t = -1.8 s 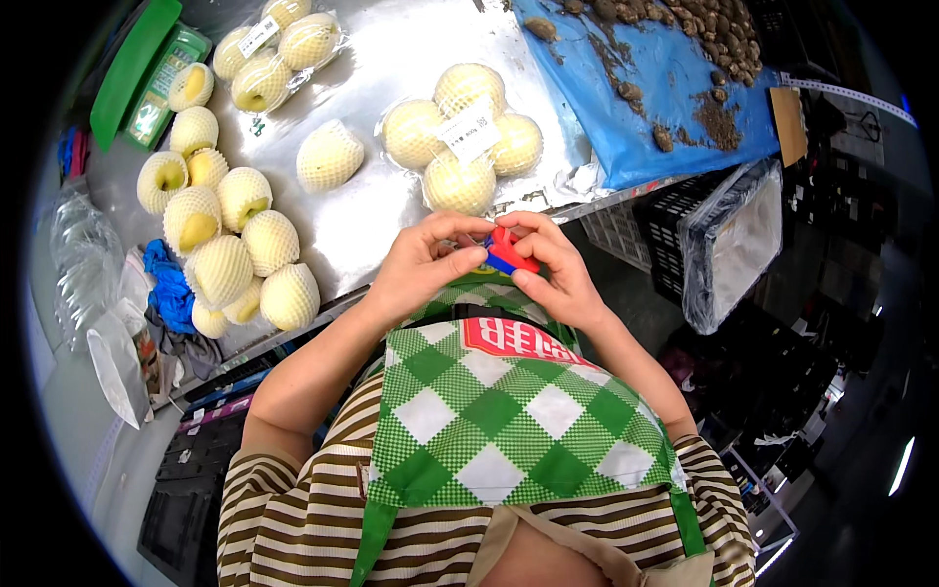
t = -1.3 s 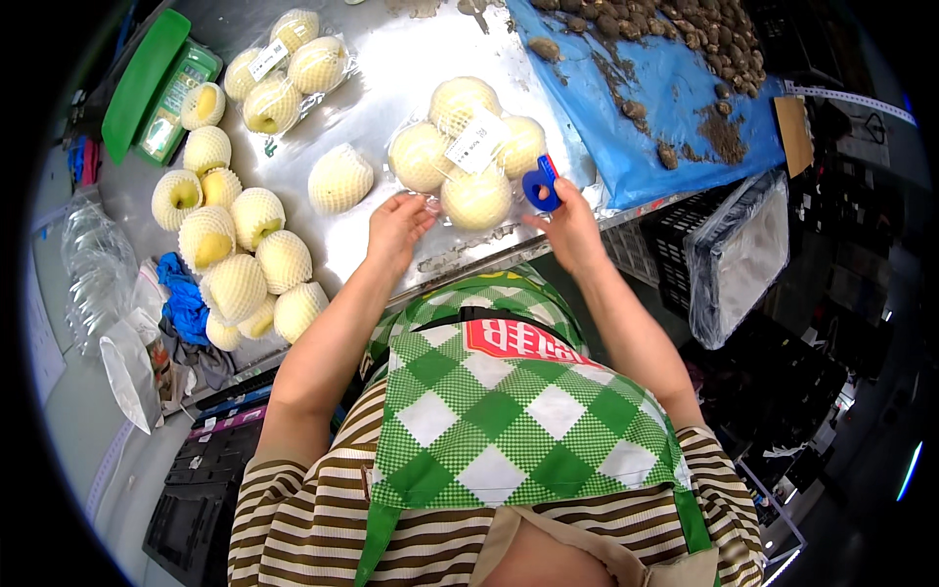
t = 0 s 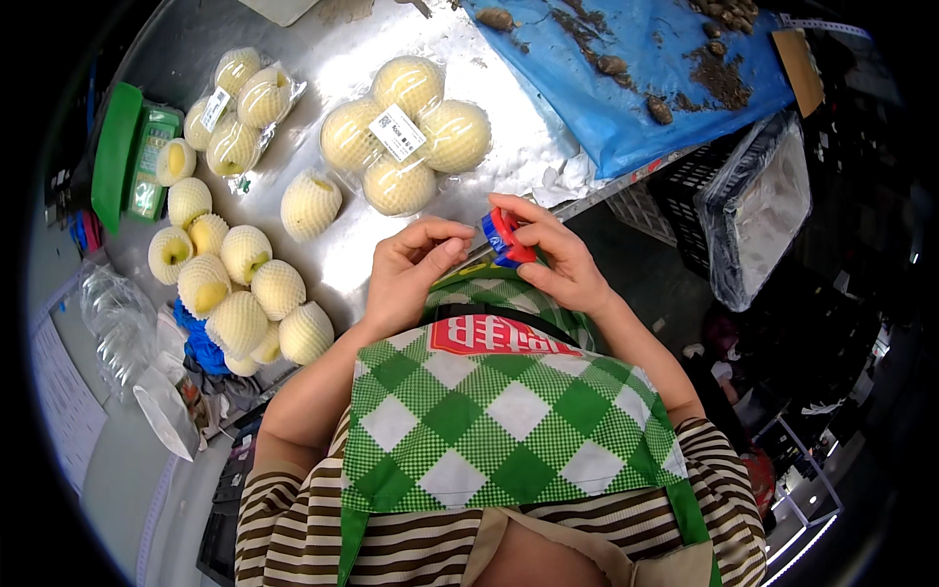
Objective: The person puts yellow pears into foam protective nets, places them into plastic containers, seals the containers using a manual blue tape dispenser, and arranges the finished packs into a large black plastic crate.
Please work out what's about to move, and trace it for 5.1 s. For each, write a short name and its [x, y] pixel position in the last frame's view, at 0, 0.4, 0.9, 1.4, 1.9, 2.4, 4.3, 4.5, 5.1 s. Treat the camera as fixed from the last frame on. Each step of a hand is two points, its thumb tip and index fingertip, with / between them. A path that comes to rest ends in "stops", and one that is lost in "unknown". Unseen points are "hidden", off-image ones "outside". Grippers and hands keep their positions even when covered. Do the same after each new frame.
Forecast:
blue and red tape dispenser: [506, 238] [506, 240] [518, 277] [513, 289] [506, 175] [489, 157] [488, 211] [502, 186] [476, 180]
left hand: [457, 245]/[467, 232] [475, 261]/[487, 226] [484, 276]/[500, 249] [479, 273]/[488, 268] [465, 182]/[472, 171] [454, 161]/[456, 155] [431, 204]/[430, 208] [420, 185]/[412, 192] [407, 178]/[396, 181]
right hand: [520, 273]/[514, 250] [519, 275]/[506, 244] [557, 268]/[497, 255] [548, 272]/[494, 275] [527, 179]/[510, 184] [504, 164]/[488, 157] [500, 219]/[508, 217] [507, 195]/[519, 194] [480, 184]/[494, 186]

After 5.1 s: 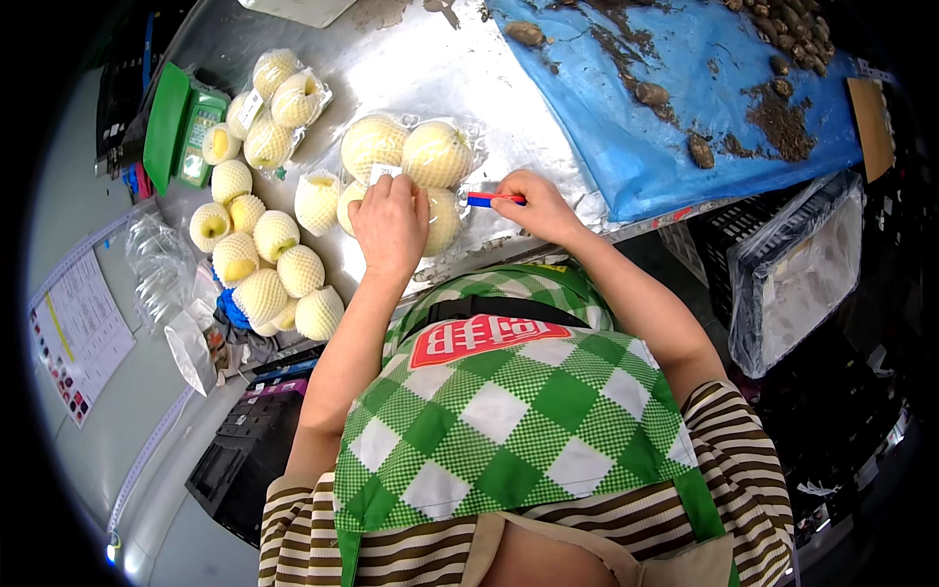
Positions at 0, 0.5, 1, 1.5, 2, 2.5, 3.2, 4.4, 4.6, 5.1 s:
blue and red tape dispenser: [493, 200] [488, 201] [487, 206] [487, 209] [489, 223] [477, 213] [457, 207] [506, 184] stops
clear plastic pack of four netted pears: [405, 183] [419, 178] [421, 178] [424, 174] [434, 171] [431, 162] [440, 168] [434, 198] [430, 203] [417, 210]
left hand: [420, 193]/[409, 195] [453, 184]/[463, 163] [457, 189]/[464, 192] [461, 186]/[458, 192] [449, 205]/[448, 207] [425, 212]/[423, 211] [422, 208]/[424, 207] [463, 195]/[463, 195] [466, 191]/[465, 192] [491, 183]/[505, 175]
right hand: [495, 204]/[511, 207] [493, 206]/[507, 206] [491, 213]/[505, 210] [492, 218]/[508, 212] [498, 234]/[511, 223] [483, 225]/[497, 214] [457, 217]/[472, 206] [462, 229]/[475, 200] [471, 216]/[476, 214] [473, 218]/[480, 216]

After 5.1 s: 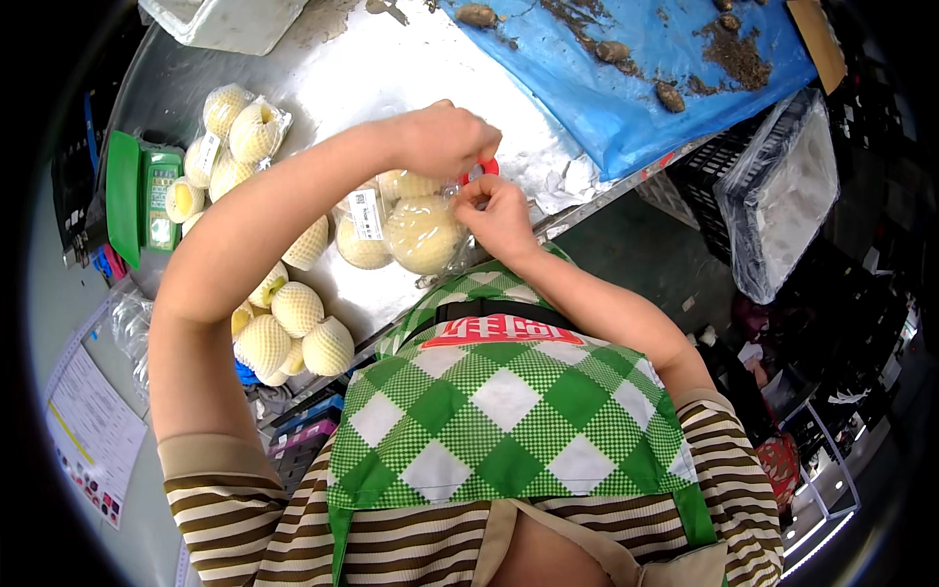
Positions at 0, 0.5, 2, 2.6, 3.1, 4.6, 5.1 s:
clear plastic pack of four netted pears: [399, 207] [385, 202] [526, 354] [394, 344] [215, 211] [206, 284] hidden
left hand: [465, 167]/[477, 156] [332, 239]/[318, 219] [418, 245]/[445, 224] [360, 271]/[401, 247] [207, 141]/[234, 133] [473, 417]/[465, 409] [502, 450]/[498, 445]
right hand: [455, 207]/[461, 203] [462, 192]/[467, 196] [595, 297]/[600, 303] [537, 252]/[536, 258] [318, 162]/[314, 156] [328, 323]/[336, 320] [408, 404]/[414, 397]

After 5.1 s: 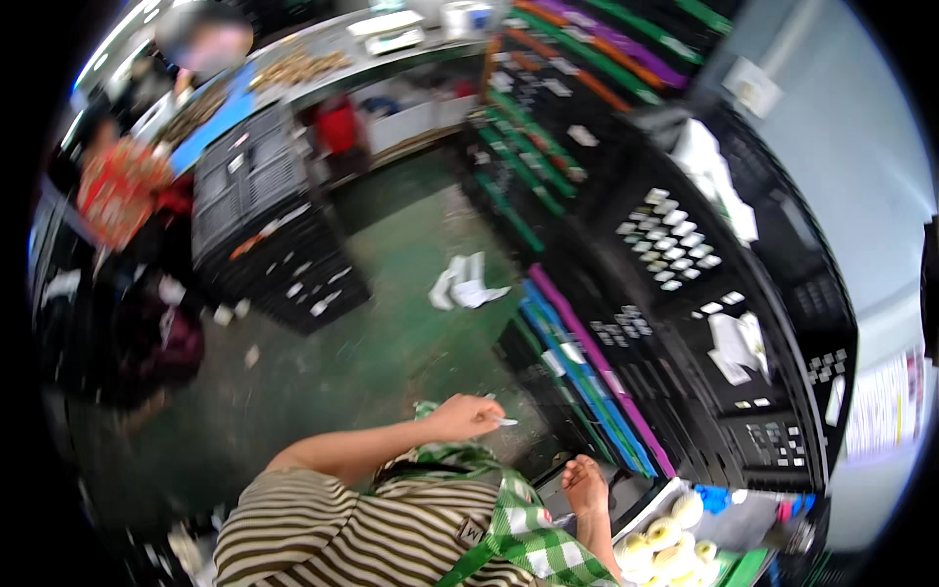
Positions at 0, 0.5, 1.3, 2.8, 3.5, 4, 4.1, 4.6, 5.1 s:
large black folding plastic crate: [246, 173] [246, 173] [246, 175] [229, 193] [232, 175] [231, 158] [228, 158] [241, 178] [220, 193]
left hand: [497, 428]/[500, 417] [371, 416]/[374, 407] [226, 319]/[230, 317] [239, 261]/[230, 238] [258, 213]/[255, 211] [254, 191]/[257, 201] [249, 207]/[255, 217] [279, 253]/[274, 251] [185, 235]/[178, 238]
right hand: [590, 461]/[581, 460] [528, 419]/[520, 419] [253, 171]/[268, 158] [264, 189]/[235, 179] [232, 132]/[227, 120] [233, 134]/[226, 121] [233, 135]/[225, 122] [234, 135]/[227, 123] [254, 161]/[242, 162]

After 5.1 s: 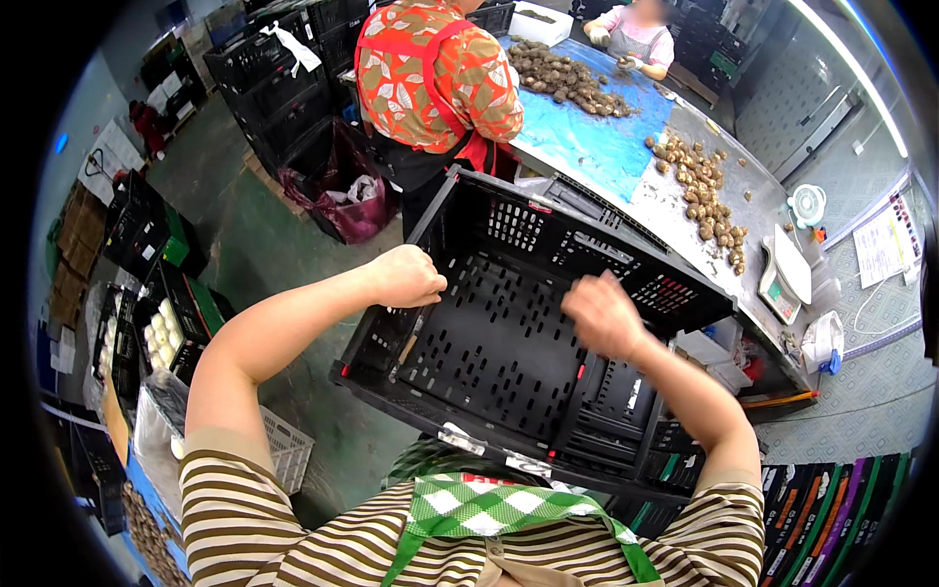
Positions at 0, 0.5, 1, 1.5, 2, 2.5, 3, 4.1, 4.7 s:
large black folding plastic crate: [521, 345] [536, 338] [544, 342] [542, 350] [549, 349] [545, 340] stops
left hand: [437, 302]/[427, 290] [439, 295]/[431, 284] [469, 319]/[493, 279] [456, 308]/[486, 264] [423, 264]/[425, 221] [332, 518]/[325, 512] outside unknown
right hand: [589, 326]/[581, 312] [554, 409]/[571, 398] [636, 401]/[647, 357] [664, 404]/[675, 366] [676, 414]/[675, 377] [493, 433]/[450, 421] [274, 546]/[259, 555] outside outside

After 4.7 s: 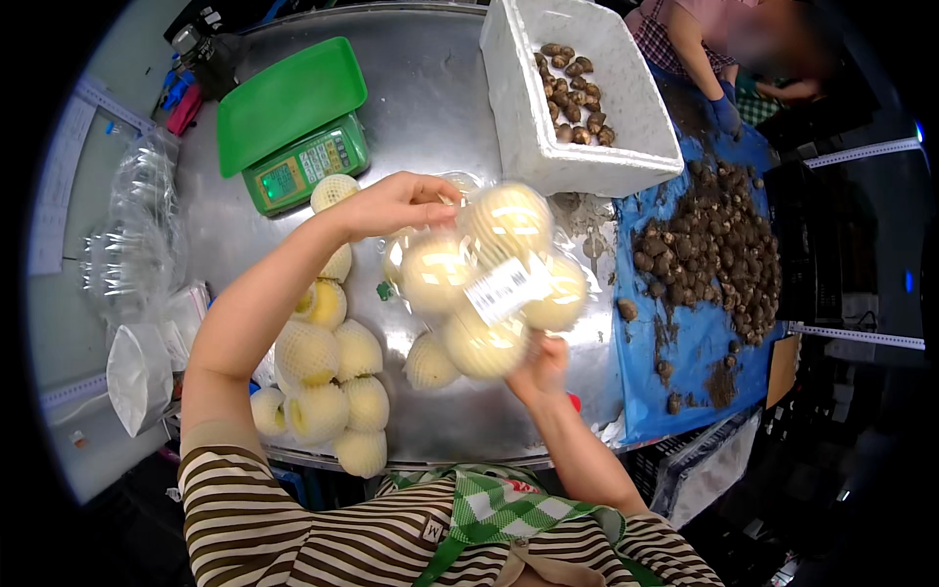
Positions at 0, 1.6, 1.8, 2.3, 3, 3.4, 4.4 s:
clear plastic pack of four netted pears: [494, 280] [614, 523] [608, 565] outside outside outside outside
clear plastic pack of four netted pears: [415, 242] [473, 215] [558, 338] [691, 558] outside outside outside
left hand: [449, 210]/[455, 206] [510, 282]/[503, 278] [593, 378]/[585, 371] [710, 550]/[709, 542] outside outside outside
right hand: [544, 338]/[517, 298] [600, 563]/[607, 532] outside/[599, 568] outside outside outside outside

